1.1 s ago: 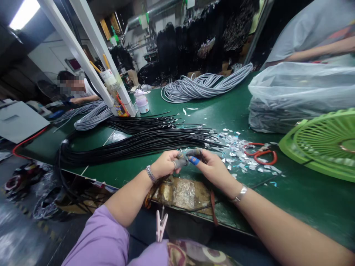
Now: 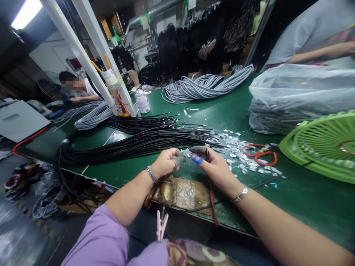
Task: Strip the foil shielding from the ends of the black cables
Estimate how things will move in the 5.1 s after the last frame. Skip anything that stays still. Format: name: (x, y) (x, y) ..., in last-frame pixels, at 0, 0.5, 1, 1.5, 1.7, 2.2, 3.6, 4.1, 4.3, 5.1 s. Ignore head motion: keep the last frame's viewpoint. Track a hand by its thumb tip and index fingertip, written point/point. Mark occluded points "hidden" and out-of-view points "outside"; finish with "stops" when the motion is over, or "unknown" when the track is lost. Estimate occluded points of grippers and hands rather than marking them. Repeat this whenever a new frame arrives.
small snips with red-brown strap: (206, 154) (204, 155) (206, 156) (207, 156) (207, 156) (201, 164) (204, 160) stops
left hand: (190, 158)/(181, 161) (191, 160)/(184, 162) (191, 159)/(183, 161) (192, 159)/(183, 161) (191, 159)/(183, 161) (190, 156)/(182, 160) (189, 160)/(184, 162) (183, 161)/(181, 162) (183, 162)/(182, 162) (187, 161)/(184, 164)
right hand: (191, 155)/(190, 153) (189, 159)/(188, 152) (188, 156)/(192, 150) (188, 155)/(192, 150) (189, 155)/(192, 150) (191, 164)/(188, 159) (193, 158)/(190, 150) stops

